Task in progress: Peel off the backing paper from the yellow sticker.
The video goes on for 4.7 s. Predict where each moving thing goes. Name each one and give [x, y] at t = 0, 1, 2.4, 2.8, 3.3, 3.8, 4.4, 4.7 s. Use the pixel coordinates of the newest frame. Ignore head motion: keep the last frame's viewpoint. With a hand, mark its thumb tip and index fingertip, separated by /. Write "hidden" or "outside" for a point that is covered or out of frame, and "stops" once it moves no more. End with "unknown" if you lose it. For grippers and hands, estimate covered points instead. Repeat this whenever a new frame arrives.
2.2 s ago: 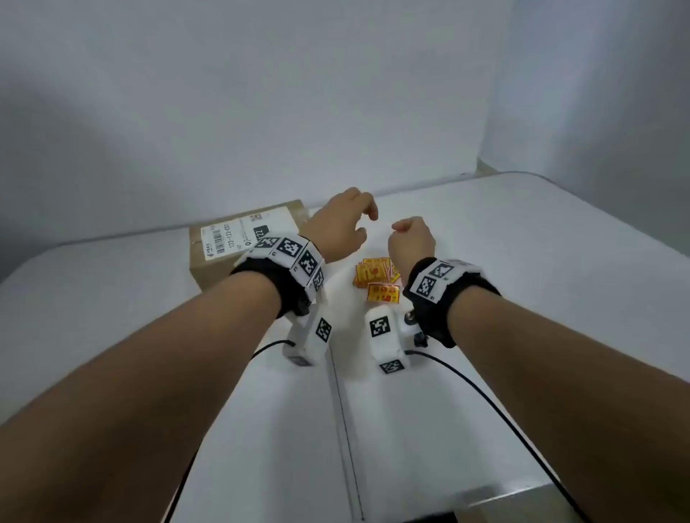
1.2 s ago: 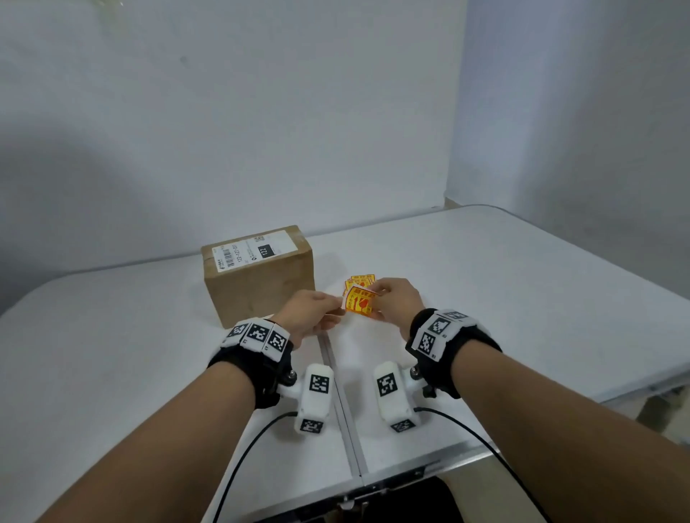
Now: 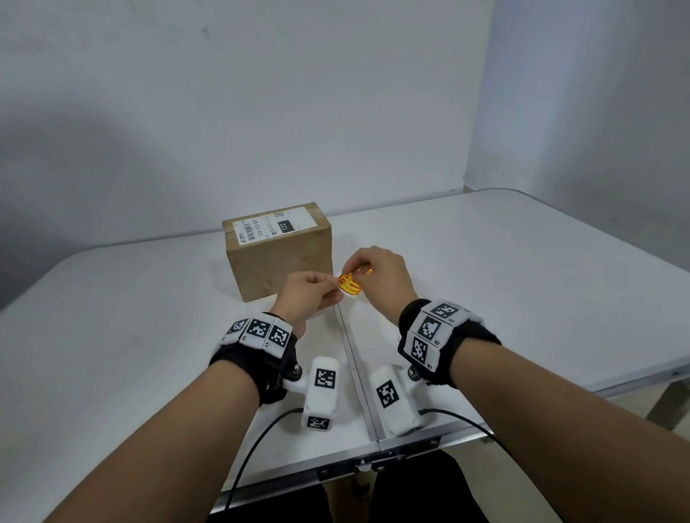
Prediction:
yellow sticker: [349, 285] [343, 278] [346, 280] [346, 281] [346, 284] [347, 285] [345, 279] [315, 271]
white backing paper: hidden hidden [348, 280] [348, 282] [350, 284] [349, 286] [354, 281] [389, 272]
left hand: [336, 280]/[341, 284] [344, 278]/[348, 284] [339, 281]/[342, 286] [345, 274]/[343, 279] [342, 280]/[340, 281] [348, 273]/[346, 278] [340, 273]/[340, 275] [313, 269]/[315, 272]
right hand: [359, 275]/[343, 273] [356, 279]/[341, 279] [357, 282]/[352, 285] [355, 281]/[350, 286] [346, 268]/[347, 281] [352, 276]/[350, 278] [360, 275]/[358, 272] [392, 273]/[389, 275]

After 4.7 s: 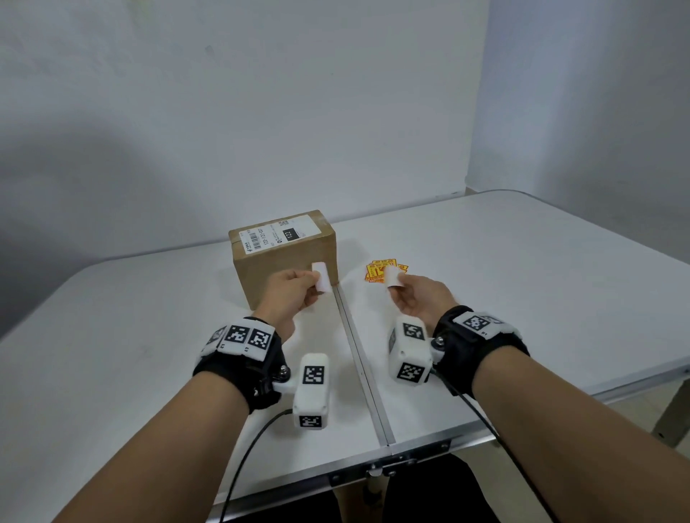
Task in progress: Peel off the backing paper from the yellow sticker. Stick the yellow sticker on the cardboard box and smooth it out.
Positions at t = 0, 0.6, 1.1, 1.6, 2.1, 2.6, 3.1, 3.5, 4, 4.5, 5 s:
yellow sticker: [320, 277] [385, 273] [406, 275] [369, 254] [314, 255] [306, 257] [288, 257] stops
white backing paper: [394, 276] [416, 288] [391, 293] [365, 299] [365, 299] [365, 299] hidden hidden hidden hidden hidden
left hand: [319, 276]/[320, 278] [374, 277]/[382, 276] [412, 286]/[412, 269] [363, 253]/[360, 253] [305, 262]/[304, 258] [252, 242]/[265, 234] [269, 251]/[280, 240] [265, 248]/[276, 237] [267, 249]/[275, 238] stops
right hand: [396, 277]/[394, 279] [429, 291]/[429, 271] [420, 270]/[416, 272] [396, 239]/[385, 235] [322, 247]/[320, 245] [313, 248]/[310, 249] [299, 245]/[289, 241] [299, 245]/[294, 248] [292, 248]/[289, 250] [294, 249]/[290, 241] [295, 248]/[289, 237]

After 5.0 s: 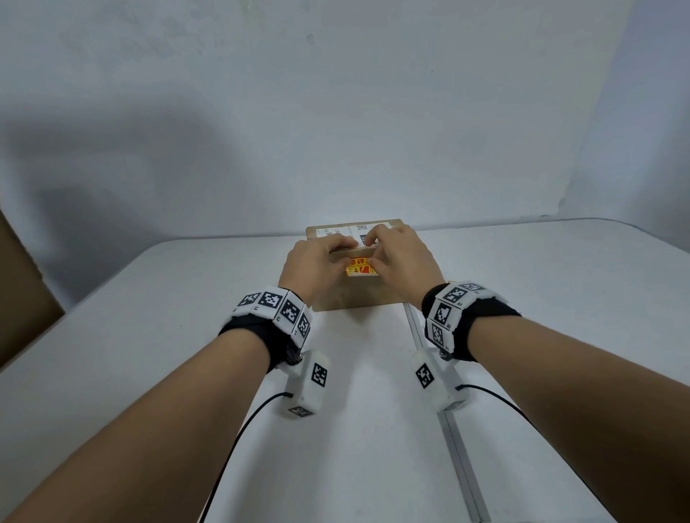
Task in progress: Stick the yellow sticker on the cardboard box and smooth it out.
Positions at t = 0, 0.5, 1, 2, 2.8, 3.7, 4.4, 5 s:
left hand: [346, 258]/[355, 242] [345, 257]/[355, 241] [346, 257]/[355, 241] [353, 255]/[353, 247] [350, 258]/[352, 250] [371, 277]/[356, 237] [348, 271]/[353, 243] [362, 274]/[352, 246]
right hand: [375, 257]/[369, 244] [381, 260]/[378, 238] [370, 257]/[372, 235] [375, 252]/[369, 237] [365, 273]/[370, 236] [379, 271]/[374, 237] stops

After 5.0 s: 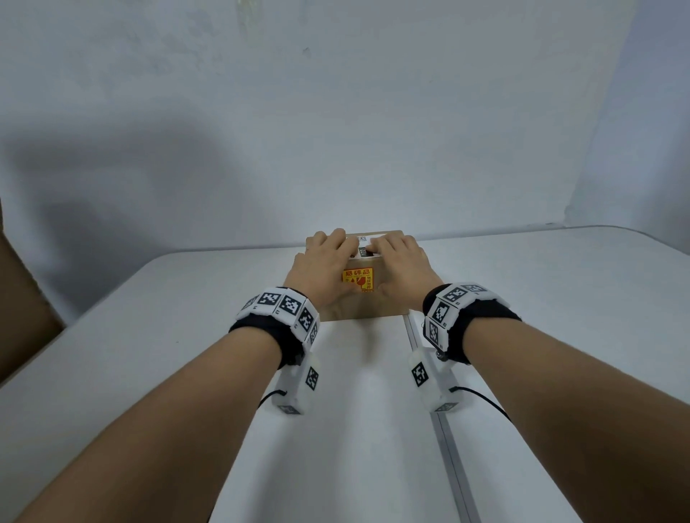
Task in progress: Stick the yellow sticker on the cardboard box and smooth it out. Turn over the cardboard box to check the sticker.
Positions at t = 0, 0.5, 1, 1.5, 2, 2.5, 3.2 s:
yellow sticker: [358, 279] [358, 279] [358, 279] [355, 248] [356, 252] [356, 228] [357, 224]
brown cardboard box: [359, 278] [359, 278] [359, 276] [360, 262] [359, 284] [361, 255] [363, 252]
left hand: [359, 288]/[349, 259] [344, 254]/[348, 257] [331, 266]/[343, 255] [315, 249]/[317, 233] [368, 268]/[347, 260] [347, 257]/[343, 249] [330, 246]/[344, 224]
right hand: [377, 282]/[371, 248] [380, 280]/[371, 247] [423, 259]/[419, 244] [410, 233]/[414, 217] [401, 241]/[407, 237] [405, 233]/[410, 229] [400, 232]/[399, 225]

